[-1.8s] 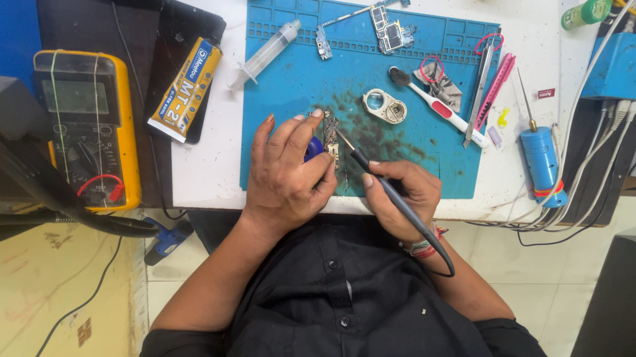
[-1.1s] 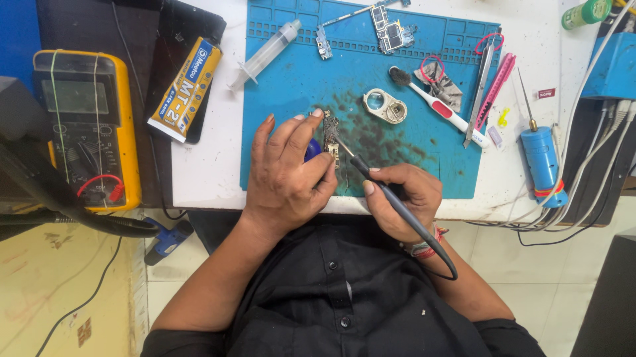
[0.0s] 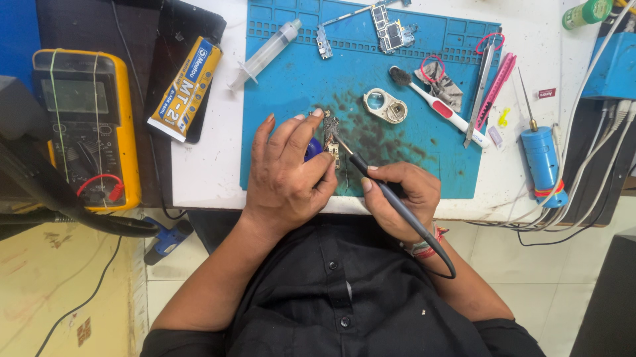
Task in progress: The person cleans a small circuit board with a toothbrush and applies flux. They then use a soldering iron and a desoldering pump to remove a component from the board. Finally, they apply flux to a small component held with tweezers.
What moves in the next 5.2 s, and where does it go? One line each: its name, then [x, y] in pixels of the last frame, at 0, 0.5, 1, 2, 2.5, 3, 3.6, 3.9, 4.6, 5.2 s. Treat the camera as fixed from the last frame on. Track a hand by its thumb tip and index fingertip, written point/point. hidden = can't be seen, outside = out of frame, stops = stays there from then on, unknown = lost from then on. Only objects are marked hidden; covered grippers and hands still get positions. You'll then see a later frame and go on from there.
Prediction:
dark grey soldering iron: [385, 188] [385, 188] [384, 186] [405, 183] [355, 167] [391, 179] [369, 191] stops
round blue desoldering wick spool: [312, 150] [312, 149] [312, 150] [297, 149] [280, 141] [298, 138] stops
left hand: [333, 163]/[325, 159] [333, 163]/[325, 159] [333, 163]/[325, 159] [307, 163]/[295, 138] [296, 156]/[264, 121] [305, 155]/[293, 117] [305, 151]/[303, 118] [306, 151]/[302, 117] [307, 156]/[299, 115] [308, 157]/[299, 116]
right hand: [367, 180]/[372, 170] [368, 179]/[373, 169] [367, 178]/[372, 166] [381, 171]/[384, 156] [324, 170]/[343, 142] [375, 177]/[387, 150] [356, 187]/[365, 175] [354, 187]/[362, 176] stops

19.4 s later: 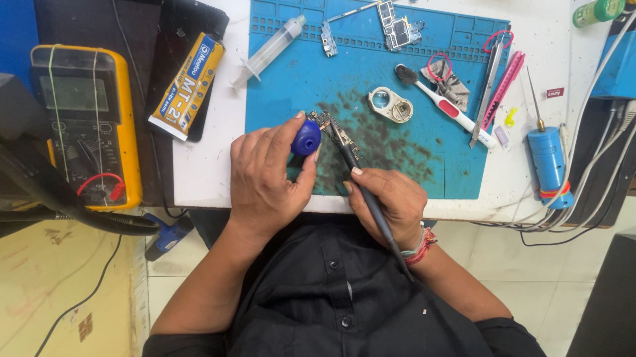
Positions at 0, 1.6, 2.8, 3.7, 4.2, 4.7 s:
dark grey soldering iron: [364, 187] [396, 185] hidden hidden hidden hidden
round blue desoldering wick spool: [305, 138] [261, 117] stops
white magnifying loupe: [391, 104] [391, 104] hidden hidden [390, 99] [387, 116]
left hand: [312, 156]/[300, 114] [292, 141]/[268, 107] [239, 172]/[220, 146] [307, 225]/[274, 222] [356, 169]/[319, 105] [354, 173]/[329, 106]
right hand: [350, 184]/[356, 172] [383, 180]/[394, 163] unknown

